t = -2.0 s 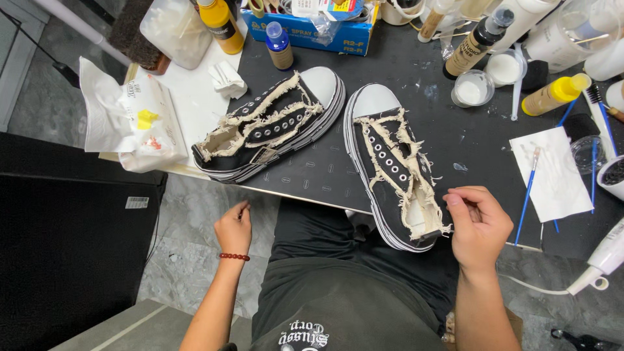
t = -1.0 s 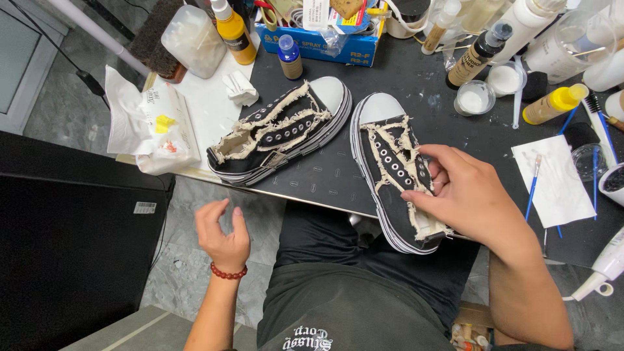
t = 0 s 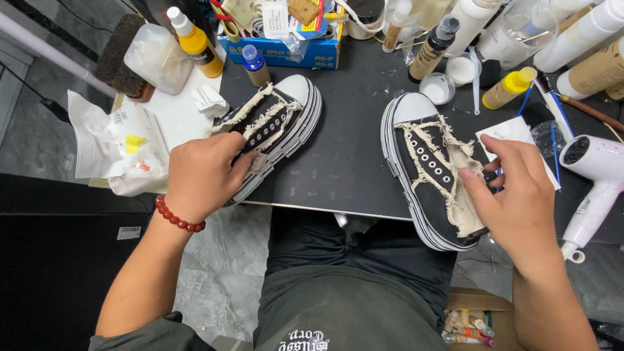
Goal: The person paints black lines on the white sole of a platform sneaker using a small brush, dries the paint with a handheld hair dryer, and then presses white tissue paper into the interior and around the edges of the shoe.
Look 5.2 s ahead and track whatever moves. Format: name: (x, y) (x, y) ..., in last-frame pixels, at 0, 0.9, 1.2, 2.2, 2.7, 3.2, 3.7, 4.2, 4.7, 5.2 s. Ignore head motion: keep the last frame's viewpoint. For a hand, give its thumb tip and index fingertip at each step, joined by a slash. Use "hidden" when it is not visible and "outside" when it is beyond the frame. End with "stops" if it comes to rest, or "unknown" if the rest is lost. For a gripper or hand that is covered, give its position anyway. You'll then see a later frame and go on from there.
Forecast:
black frayed platform sneaker: (261, 135) (197, 191) (184, 162) (194, 155) stops
black frayed platform sneaker: (435, 172) (443, 177) (435, 188) (480, 212) (498, 222) (495, 217) (489, 216) (505, 220) (485, 221) (485, 215)
white tissue sheet: (88, 135) (88, 135) (88, 135) (45, 81) (293, 140) (287, 144) stops
white tissue sheet: hidden hidden hidden hidden (94, 118) (94, 118) (77, 117) (322, 83) (331, 109) (327, 104)
left hand: (254, 153)/(235, 155) (192, 206)/(177, 220) (187, 182)/(187, 185) (37, 54)/(35, 53) (352, 161)/(338, 130) (111, 123)/(79, 113) (36, 70)/(40, 85) (370, 113)/(356, 110) (365, 160)/(351, 118) (196, 141)/(172, 125)
right hand: (467, 174)/(484, 146) (438, 182)/(430, 163) (444, 200)/(434, 183) (502, 245)/(498, 232) (520, 261)/(518, 250) (512, 258)/(511, 248) (502, 246)/(505, 242) (518, 263)/(527, 256) (500, 258)/(503, 246) (493, 250)/(498, 243)

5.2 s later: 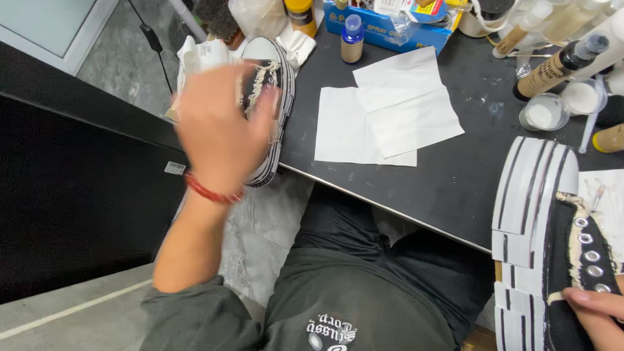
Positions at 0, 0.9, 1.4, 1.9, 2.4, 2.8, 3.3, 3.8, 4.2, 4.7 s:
black frayed platform sneaker: (554, 252) (579, 266) (575, 275) (542, 263) (593, 272) (615, 281) (561, 227) (467, 87) (482, 85) (511, 103)
white tissue sheet: (190, 57) (422, 153) (431, 182) stops
white tissue sheet: hidden (209, 57) (209, 57) (151, 41) (479, 86) (493, 122) (495, 143) stops
white tissue sheet: hidden hidden hidden hidden (191, 56) (191, 56) (191, 56) (191, 56) (191, 56) (118, 28)
left hand: (267, 101)/(249, 78) (420, 206)/(412, 179) (344, 192)/(337, 151) (118, 3)/(122, 6) (462, 150)/(458, 144) (491, 160)/(484, 159) (426, 102)/(433, 82) (366, 148)/(358, 113) (246, 156)/(240, 148) outside
right hand: (552, 291)/(561, 286) (584, 317)/(598, 320) (568, 305)/(581, 306) (548, 302)/(558, 303) (593, 321)/(604, 324) (609, 314)/outside (585, 280)/(555, 229) (508, 93)/(504, 89) (546, 87)/(543, 76) (600, 89)/(603, 92)

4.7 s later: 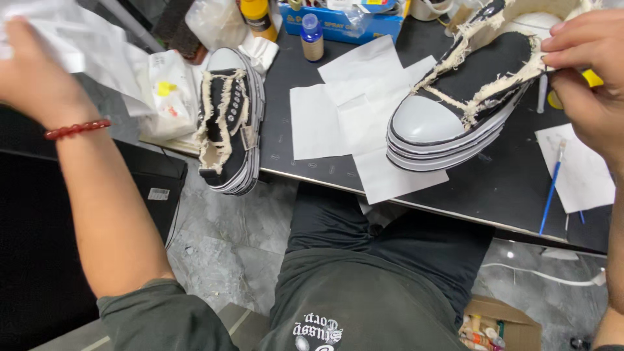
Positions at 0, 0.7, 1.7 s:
black frayed platform sneaker: (478, 86) (529, 75) (409, 95)
white tissue sheet: (78, 41) (347, 158) (357, 175)
left hand: (34, 14)/(13, 2) (361, 195)/(362, 173) (387, 177)/(353, 105)
right hand: (556, 65)/(559, 67) (620, 82)/(619, 71) (445, 92)/(453, 90)

